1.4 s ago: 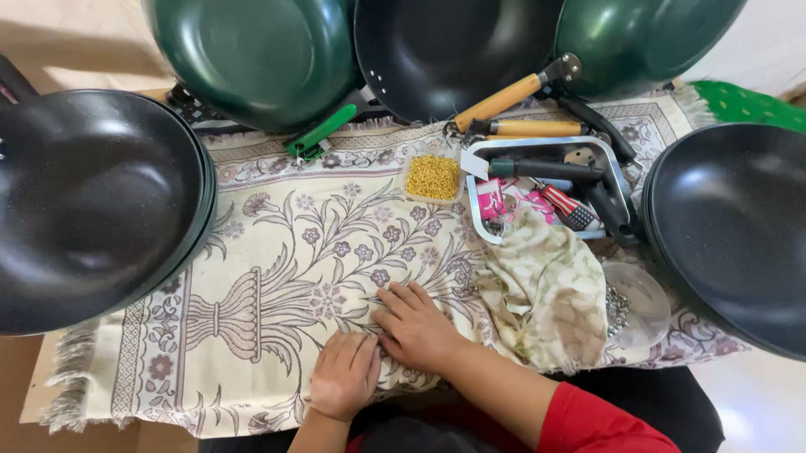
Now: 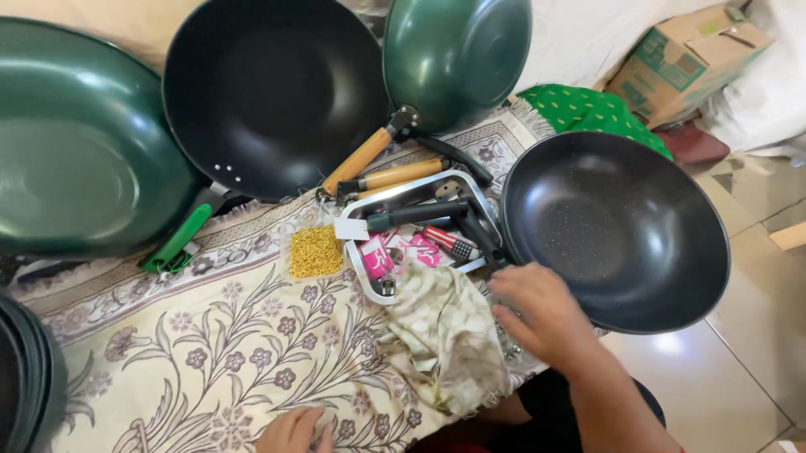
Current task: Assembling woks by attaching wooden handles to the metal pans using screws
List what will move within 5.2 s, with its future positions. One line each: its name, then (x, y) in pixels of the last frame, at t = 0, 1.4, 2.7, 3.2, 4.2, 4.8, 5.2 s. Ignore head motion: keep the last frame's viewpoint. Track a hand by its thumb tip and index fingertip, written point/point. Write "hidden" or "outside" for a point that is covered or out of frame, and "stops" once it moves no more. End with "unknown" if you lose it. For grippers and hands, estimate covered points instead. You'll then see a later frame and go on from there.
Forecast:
green wok with black speckled interior: (615, 232) (617, 233) (405, 314) (291, 394) (298, 382) (258, 342) (281, 382)
left hand: (329, 425)/(323, 408) (509, 243)/(488, 208) (315, 429)/(267, 386) outside outside (201, 409)/(158, 389) (230, 401)/(191, 395)
right hand: (498, 310)/(490, 288) (722, 298)/(712, 266) (545, 309)/(546, 317) (422, 338)/(409, 346) (404, 317)/(399, 299) (404, 334)/(395, 299) (415, 393)/(404, 381)

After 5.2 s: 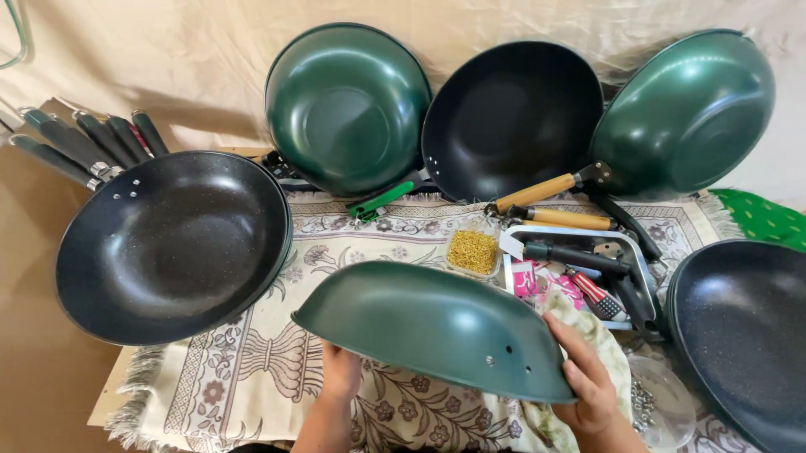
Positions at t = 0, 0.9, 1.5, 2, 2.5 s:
green wok with black speckled interior: (431, 330) (422, 364) (436, 366) (430, 364) (421, 360)
stained cream rag: (592, 346) (592, 346) (592, 346) (592, 346) (577, 370)
left hand: (361, 333)/(337, 313) outside/(335, 422) outside/(486, 451) outside/(476, 452) outside/(460, 446)
right hand: (556, 385)/(564, 364) (526, 397)/(521, 382) (530, 423)/(518, 373) (516, 431)/(509, 372) (528, 354)/(536, 324)

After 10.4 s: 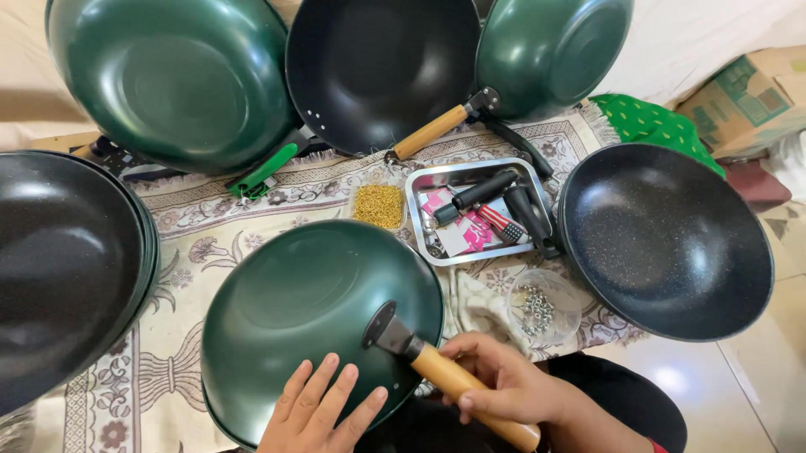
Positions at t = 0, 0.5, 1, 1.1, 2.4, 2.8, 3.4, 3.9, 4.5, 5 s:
green wok with black speckled interior: (322, 332) (325, 332) (322, 328) (324, 324) (315, 321) (317, 323) (321, 320) (316, 320) (313, 314) (299, 319)
wooden handle with metal bracket: (456, 381) (443, 433) (439, 433) (445, 424) (459, 416) (448, 422) (443, 424) (439, 424) (429, 429) (401, 437)
left hand: (364, 422)/(384, 391) (359, 408)/(379, 380) (353, 414)/(376, 376) (356, 406)/(378, 374) (338, 402)/(342, 364) (351, 397)/(347, 361) (357, 385)/(369, 366) (348, 390)/(366, 366) (362, 392)/(373, 377) (318, 397)/(334, 375)
right hand: (462, 403)/(444, 357) (471, 437)/(434, 420) (448, 418)/(425, 381) (452, 422)/(432, 373) (493, 445)/(481, 426) outside/(466, 427) outside/(467, 442) outside/(457, 432) outside/(450, 450) outside

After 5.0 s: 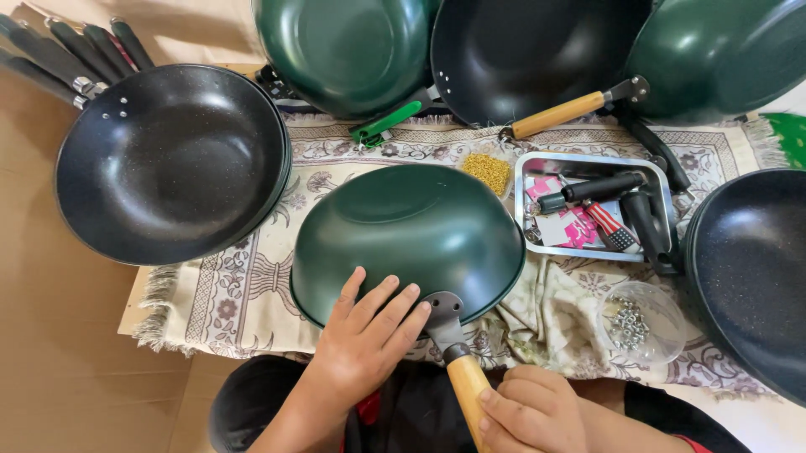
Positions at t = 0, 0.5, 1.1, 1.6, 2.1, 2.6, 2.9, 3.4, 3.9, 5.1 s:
wooden handle with metal bracket: (470, 385) (463, 389) (467, 390) (471, 389) (472, 392) (485, 393) (495, 408) (488, 415) (486, 416) (556, 387)
left hand: (410, 322)/(426, 307) (421, 329)/(428, 317) (423, 329)/(435, 314) (421, 331)/(437, 314) (425, 331)/(438, 315) (426, 324)/(439, 308) (426, 319)/(439, 305) (428, 312)/(438, 303) (421, 323)/(436, 302) (439, 301)/(450, 286)
right hand: (479, 419)/(486, 410) (468, 422)/(475, 405) (476, 424)/(481, 414) (483, 426)/(485, 425) (489, 435)/(485, 426) outside/(490, 423) (479, 359)/(483, 340) (468, 326)/(459, 311) (459, 334)/(449, 310) (486, 363)/(483, 304)

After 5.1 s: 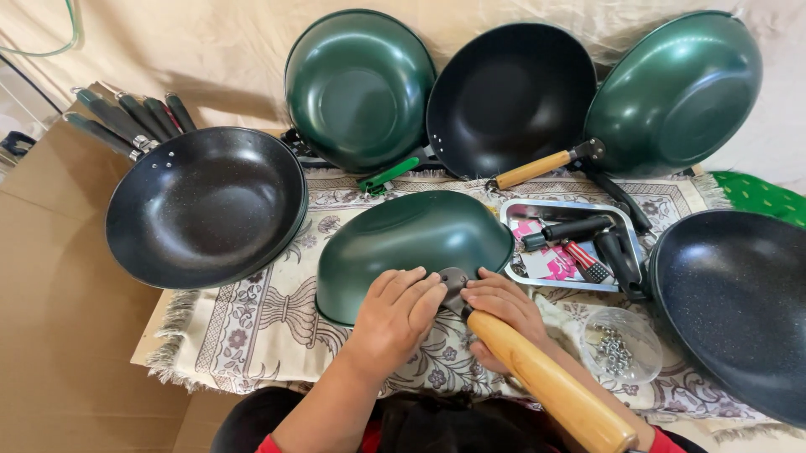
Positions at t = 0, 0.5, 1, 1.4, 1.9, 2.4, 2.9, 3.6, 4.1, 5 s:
green wok with black speckled interior: (413, 254) (380, 263) (382, 255) (380, 252) (379, 248) (377, 244) (381, 244) (394, 247) (390, 249) (387, 248)
wooden handle with metal bracket: (531, 365) (513, 362) (520, 348) (518, 337) (507, 338) (501, 332) (509, 330) (505, 343) (484, 346) (484, 350)
left hand: (433, 302)/(442, 288) (401, 312)/(412, 300) (406, 300)/(413, 292) (400, 296)/(405, 284) (400, 293)/(406, 271) (398, 280)/(404, 268) (417, 285)/(426, 269) (425, 293)/(434, 282) (414, 295)/(420, 286) (413, 301)/(419, 290)
right hand: (473, 349)/(469, 301) (455, 348)/(442, 305) (464, 332)/(453, 291) (460, 322)/(449, 283) (450, 317)/(442, 280) (440, 315)/(435, 274) (450, 316)/(444, 279) (494, 334)/(488, 299) (624, 330)/(619, 322) (605, 361)/(595, 357)

